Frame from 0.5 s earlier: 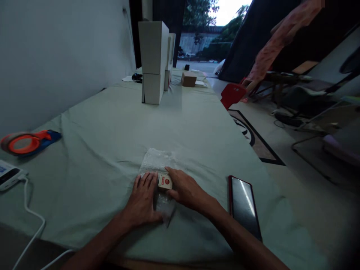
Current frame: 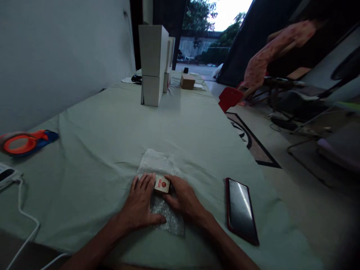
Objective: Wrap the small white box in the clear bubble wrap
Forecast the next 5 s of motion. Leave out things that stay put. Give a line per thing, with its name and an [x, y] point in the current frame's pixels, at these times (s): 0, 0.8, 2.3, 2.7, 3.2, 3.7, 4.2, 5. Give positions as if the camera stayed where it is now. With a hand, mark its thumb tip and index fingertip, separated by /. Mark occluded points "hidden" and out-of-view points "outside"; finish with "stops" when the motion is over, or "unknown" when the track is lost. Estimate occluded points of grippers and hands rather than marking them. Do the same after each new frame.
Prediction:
small white box with red logo: [162, 184] [165, 187] [166, 185] [165, 191] [165, 192] hidden hidden [167, 195]
clear bubble wrap sheet: [161, 189] [161, 189] [166, 173] [165, 177] [165, 177] [162, 177] [162, 174] [172, 178]
left hand: [165, 220]/[158, 176] [136, 232]/[152, 201] [162, 180]/[161, 181] [161, 184]/[162, 185] [161, 185]/[162, 178] [144, 182]/[145, 173] [145, 184]/[141, 187] [160, 190]/[166, 190]
right hand: [168, 195]/[165, 178] [174, 196]/[172, 174] [172, 183]/[175, 185] [172, 186]/[176, 190] [177, 187]/[174, 184] [166, 196]/[160, 190] [164, 193]/[159, 190] [179, 202]/[171, 192]

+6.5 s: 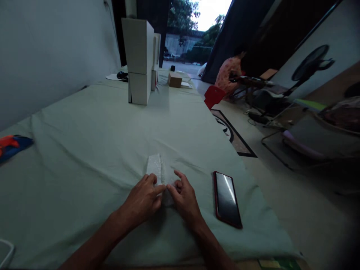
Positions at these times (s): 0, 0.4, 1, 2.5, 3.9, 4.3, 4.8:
clear bubble wrap sheet: [161, 176] [158, 174] [157, 171] [161, 178] [158, 183] [156, 187] [157, 191]
left hand: [155, 194]/[166, 188] [156, 194]/[166, 174] [157, 188]/[158, 172] [157, 189]/[162, 182] [159, 188]/[153, 165] [157, 190]/[152, 166] [157, 187]/[155, 168]
right hand: [170, 182]/[173, 170] [167, 183]/[166, 172] [165, 193]/[158, 169] [161, 173]/[162, 173] [161, 188]/[162, 181] [159, 191]/[161, 182] [160, 186]/[159, 187]

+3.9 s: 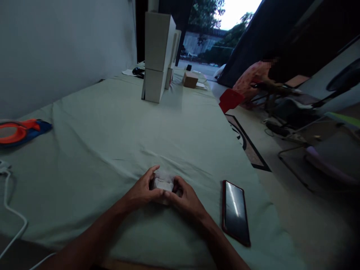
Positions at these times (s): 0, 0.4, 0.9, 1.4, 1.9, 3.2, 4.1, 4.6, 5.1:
clear bubble wrap sheet: [163, 185] [161, 189] [161, 193] [161, 191] [161, 192] [163, 192] [160, 193] [161, 191] [163, 193]
left hand: [164, 191]/[159, 166] [162, 192]/[159, 167] [162, 189]/[162, 170] [161, 186]/[163, 171] [160, 186]/[163, 173] [156, 188]/[157, 170] [158, 186]/[162, 172] [158, 187]/[163, 178] [157, 187]/[159, 175]
right hand: [166, 191]/[167, 184] [164, 193]/[166, 185] [165, 189]/[163, 190] [167, 183]/[164, 184] [164, 199]/[162, 190] [171, 199]/[171, 189] [163, 199]/[160, 190] [167, 200]/[162, 193] [173, 200]/[169, 195]

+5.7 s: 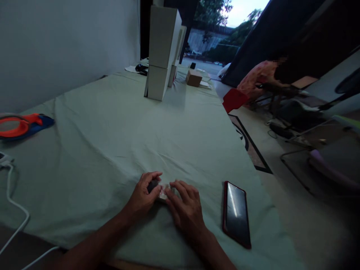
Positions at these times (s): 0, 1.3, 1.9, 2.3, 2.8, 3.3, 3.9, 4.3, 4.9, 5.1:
small white box with red logo: [163, 193] [163, 195] [164, 185] stops
clear bubble wrap sheet: [163, 191] [164, 189] [165, 178] [165, 177] [165, 176] [168, 175] [169, 174] [165, 172] [165, 176] [162, 188]
left hand: [158, 186]/[161, 173] [155, 194]/[160, 188] [157, 198]/[163, 174] [155, 172]/[153, 157] [164, 161]/[163, 150] [158, 155]/[156, 149] [156, 164]/[158, 152] [147, 154]/[149, 151] [157, 169]/[162, 163] [149, 189]/[155, 181]
right hand: [170, 198]/[164, 190] [173, 182]/[173, 173] [174, 162]/[173, 169] [177, 147]/[178, 155] [173, 162]/[176, 163] [186, 160]/[183, 168] [187, 160]/[182, 166] [188, 160]/[187, 163] [176, 173]/[171, 181] [172, 205]/[175, 214]

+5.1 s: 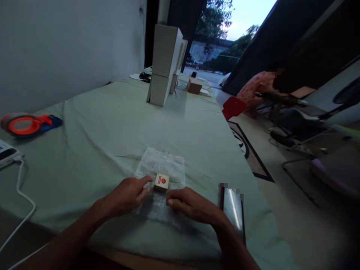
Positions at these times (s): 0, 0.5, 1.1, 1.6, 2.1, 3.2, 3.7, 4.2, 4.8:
small white box with red logo: [162, 182] [162, 182] [189, 178] [200, 183] [200, 183] [200, 183] [198, 183] [162, 179] [157, 182]
clear bubble wrap sheet: [161, 185] [159, 186] [153, 184] stops
left hand: [148, 187]/[154, 180] [151, 205]/[160, 171] [159, 223]/[161, 182] [159, 222]/[162, 184] [154, 224]/[159, 185] [154, 200]/[159, 178] [163, 219]/[167, 191] [160, 218]/[167, 190] [146, 207]/[148, 176]
right hand: [170, 202]/[172, 211] [176, 197]/[171, 193] [188, 184]/[190, 174] [179, 189]/[174, 176] [166, 184]/[167, 184] [168, 194]/[165, 180] [192, 185]/[195, 172] [160, 184]/[162, 174] [154, 188]/[155, 174]

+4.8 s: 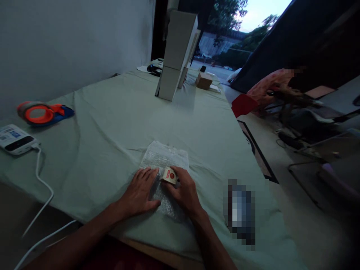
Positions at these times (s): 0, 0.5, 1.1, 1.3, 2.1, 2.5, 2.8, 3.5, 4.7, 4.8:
clear bubble wrap sheet: [164, 180] [164, 180] [164, 180] [165, 175] [167, 163] [168, 165] [169, 167] [170, 166] stops
left hand: [157, 200]/[160, 171] [156, 200]/[159, 169] [138, 202]/[151, 196] [147, 186]/[152, 187] [160, 174]/[158, 177] [163, 174]/[160, 178] [163, 174]/[162, 177] [160, 174]/[159, 162] [149, 173]/[146, 175] [152, 173]/[149, 174]
right hand: [166, 182]/[167, 169] [167, 186]/[165, 171] [167, 187]/[167, 170] [169, 185]/[171, 168] [173, 177]/[173, 180] [174, 176]/[173, 180] [174, 175]/[173, 178] [169, 185]/[166, 180] [168, 181]/[164, 181] [167, 181]/[164, 181]

